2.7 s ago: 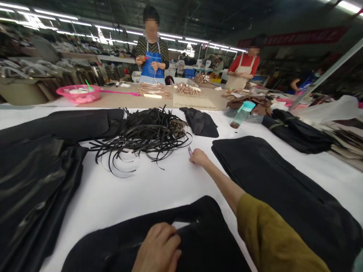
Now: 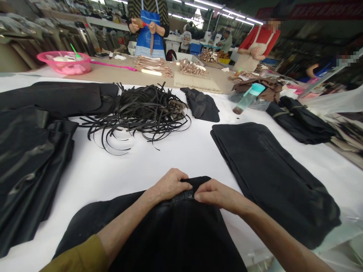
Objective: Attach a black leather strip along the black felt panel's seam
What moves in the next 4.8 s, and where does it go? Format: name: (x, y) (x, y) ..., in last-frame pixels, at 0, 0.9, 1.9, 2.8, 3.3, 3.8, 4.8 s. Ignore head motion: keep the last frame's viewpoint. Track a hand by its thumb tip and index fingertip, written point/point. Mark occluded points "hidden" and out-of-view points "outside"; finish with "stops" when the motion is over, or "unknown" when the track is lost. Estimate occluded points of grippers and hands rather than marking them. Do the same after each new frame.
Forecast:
black felt panel with slit: (159, 234) (157, 234) (153, 210) (152, 243) (149, 237) (128, 205) (149, 251)
pink thread snips: (194, 196) (197, 195) (181, 139) stops
left hand: (191, 187)/(185, 191) (191, 185)/(185, 188) (76, 217)/(84, 203) (77, 210)/(83, 214) (66, 219)/(80, 197) (75, 197)/(89, 196) (113, 174)/(123, 175)
right hand: (197, 199)/(207, 205) (200, 193)/(199, 199) (184, 138)/(184, 135) (208, 184)/(209, 188) (208, 186)/(207, 183) (152, 174)/(151, 178) (140, 186)/(142, 193)

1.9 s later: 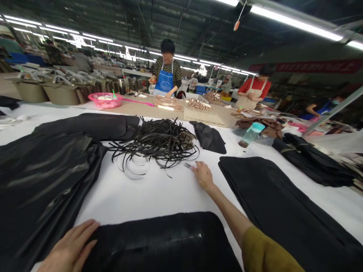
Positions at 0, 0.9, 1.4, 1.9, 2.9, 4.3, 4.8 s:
black felt panel with slit: (162, 246) outside outside (147, 231) outside stops
black leather strip: hidden hidden hidden hidden (143, 206) outside (160, 250)
black leather strip: hidden hidden hidden hidden (137, 210) hidden (172, 263)
left hand: (92, 240)/(100, 226) (99, 230)/(100, 236) (86, 239)/(100, 217) (101, 215)/(110, 217) (132, 197)/(139, 199) outside (117, 253)/(106, 269)
right hand: (195, 167)/(194, 165) (220, 220)/(221, 225) (220, 223)/(219, 219) (166, 201)/(164, 205) (156, 212)/(157, 220) (214, 264)/outside (207, 239)/(210, 253)

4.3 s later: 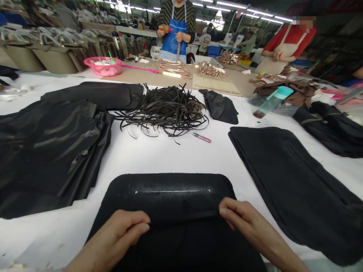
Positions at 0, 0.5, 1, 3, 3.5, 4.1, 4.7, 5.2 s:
black leather strip: (184, 220) (171, 199) (175, 214) (168, 198) (170, 197) (175, 195) stops
left hand: (150, 224)/(147, 236) (135, 198)/(129, 208) (135, 218)/(137, 225) unknown
right hand: (220, 210)/(230, 226) (212, 193)/(214, 203) (211, 204)/(210, 213) (214, 192)/(218, 204) (214, 192)/(218, 202) (212, 194)/(218, 204) stops

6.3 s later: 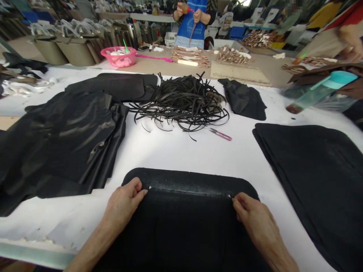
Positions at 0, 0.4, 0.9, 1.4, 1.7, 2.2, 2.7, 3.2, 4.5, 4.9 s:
black leather strip: hidden hidden hidden hidden hidden hidden hidden (196, 229) (193, 189) (192, 188)
left hand: (143, 190)/(139, 196) (144, 202)/(154, 196) (135, 211)/(159, 199) unknown
right hand: (235, 200)/(239, 212) (238, 200)/(242, 215) (239, 200)/(240, 213) (239, 201)/(240, 211) (238, 201)/(244, 208) (218, 209)/(207, 200) (205, 214)/(194, 197) (241, 215)/(224, 201) (229, 191)/(231, 199) (228, 191)/(233, 199)

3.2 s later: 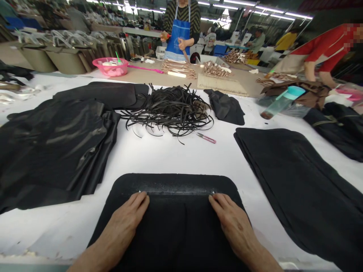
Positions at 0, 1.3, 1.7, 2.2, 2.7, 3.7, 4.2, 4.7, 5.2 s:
black leather strip: (185, 227) (182, 189) (182, 188) (180, 188) (176, 187) (179, 187) (180, 187) (173, 188) (173, 187)
left hand: (130, 211)/(150, 199) (140, 186)/(138, 191) (136, 185)/(136, 190) (138, 185)/(135, 190) (139, 184)/(135, 189) (137, 201)/(160, 186) (140, 200)/(161, 185) (140, 201)/(159, 186) (128, 201)/(149, 185)
right hand: (224, 209)/(210, 198) (214, 188)/(216, 196) (213, 188)/(218, 196) (214, 187)/(219, 196) (216, 186)/(221, 196) (217, 187)/(221, 194) (219, 189)/(217, 190) (185, 200)/(177, 187) (186, 198)/(178, 188)

